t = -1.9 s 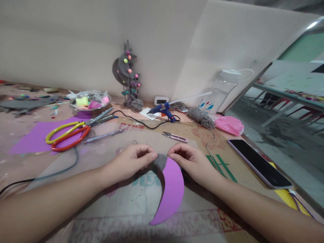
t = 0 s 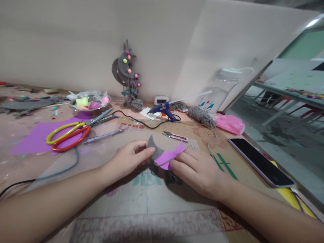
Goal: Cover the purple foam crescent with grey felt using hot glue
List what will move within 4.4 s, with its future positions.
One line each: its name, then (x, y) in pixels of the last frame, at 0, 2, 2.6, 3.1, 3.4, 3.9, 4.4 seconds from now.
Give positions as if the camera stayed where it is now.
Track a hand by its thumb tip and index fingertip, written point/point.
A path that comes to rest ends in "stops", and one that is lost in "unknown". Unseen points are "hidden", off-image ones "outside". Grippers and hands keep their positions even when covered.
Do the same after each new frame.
purple foam crescent partly wrapped in grey: (166, 157) (160, 135) (161, 138) (172, 152) (170, 152) (169, 154) (162, 150)
blue hot glue gun: (163, 109) (163, 109) (163, 109) (163, 109) (163, 109) (182, 101) (200, 154)
left hand: (156, 148)/(150, 158) (144, 136)/(140, 143) (144, 135)/(141, 143) (153, 143)/(147, 155) (154, 143)/(150, 155) (153, 143)/(149, 152) (150, 142)/(143, 148)

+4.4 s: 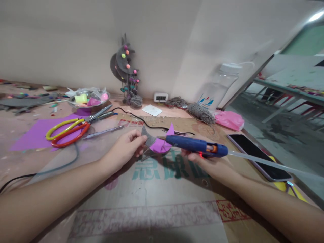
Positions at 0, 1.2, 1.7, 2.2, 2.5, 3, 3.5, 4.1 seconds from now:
blue hot glue gun: (196, 146) (178, 153) (179, 151) (181, 149) (183, 148) (184, 147) (186, 145) (187, 108)
right hand: (185, 152)/(186, 152) (172, 161)/(180, 160) (174, 159)/(183, 160) (175, 156)/(186, 158) (176, 156)/(186, 157) (176, 153)/(179, 152) (179, 151)/(180, 148) (184, 113)/(184, 116)

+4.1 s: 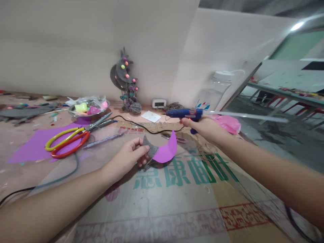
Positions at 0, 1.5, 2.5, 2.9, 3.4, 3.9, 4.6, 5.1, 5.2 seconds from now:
purple foam crescent partly wrapped in grey: (164, 153) (160, 129) (164, 153) (165, 156) (166, 160) (173, 167) (169, 160) (170, 163) (170, 163)
blue hot glue gun: (185, 114) (162, 112) stops
grey yarn strand: hidden (158, 147) (162, 152) (164, 150) (168, 146) (167, 148) (162, 150) stops
left hand: (152, 147)/(146, 151) (148, 139)/(146, 143) (153, 147)/(145, 152) (153, 148)/(147, 153) (154, 150)/(150, 154) (156, 152)/(152, 159) (152, 146)/(151, 150) (152, 148)/(151, 153) (152, 148)/(151, 154)
right hand: (182, 119)/(183, 122) (157, 151)/(157, 157) (171, 143)/(169, 145) (172, 143)/(170, 145) (171, 138)/(171, 139) (172, 130)/(174, 131) (166, 148)/(156, 142) (162, 151)/(162, 150) (161, 151)/(162, 150)

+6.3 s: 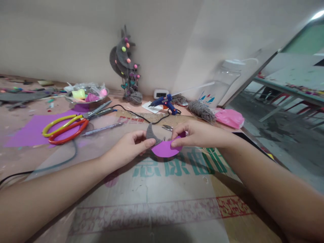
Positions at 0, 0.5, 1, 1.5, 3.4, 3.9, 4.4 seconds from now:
small pink thread snips: (169, 128) (173, 129) (179, 115) (176, 136) (181, 132) stops
right hand: (172, 146)/(174, 148) (174, 132)/(172, 125) (179, 117)/(173, 118) (179, 142)/(172, 129) unknown

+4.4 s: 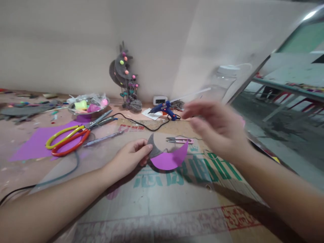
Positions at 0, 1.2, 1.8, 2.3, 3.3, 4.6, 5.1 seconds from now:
purple foam crescent partly wrapped in grey: (169, 160) (173, 163) (173, 160) (165, 148) (164, 143) (162, 141) (166, 145)
small pink thread snips: (179, 140) (179, 140) (179, 140) (179, 140) (193, 126) (190, 131) (190, 131)
grey yarn strand: (166, 151) (165, 151) (171, 146) (162, 154) (171, 164) stops
left hand: (154, 146)/(148, 154) (154, 148)/(148, 157) (154, 147)/(147, 158) (149, 141)/(146, 150) (149, 139)/(144, 146) (145, 136)/(142, 144) (149, 139)/(146, 145)
right hand: (187, 123)/(181, 115) (165, 150)/(166, 150) (175, 139)/(176, 142) (190, 164)/(186, 171) (197, 128)/(198, 131) (187, 141)/(198, 155) (181, 121)/(180, 119)

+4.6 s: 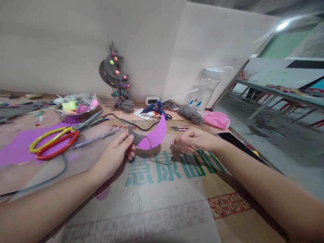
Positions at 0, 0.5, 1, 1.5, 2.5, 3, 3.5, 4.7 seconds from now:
purple foam crescent partly wrapped in grey: (152, 139) (156, 143) (157, 144) (156, 143) (149, 145) (149, 145) (149, 145) (156, 145)
blue hot glue gun: (154, 108) (154, 108) (154, 107) (163, 100) (175, 142) (175, 143) (174, 142) (168, 102)
right hand: (175, 138)/(186, 151) (171, 120)/(170, 118) (154, 115)/(156, 110) (162, 109)/(159, 111) (170, 148)/(173, 149) (169, 149)/(174, 149) (169, 148)/(174, 150) (166, 107)/(168, 111)

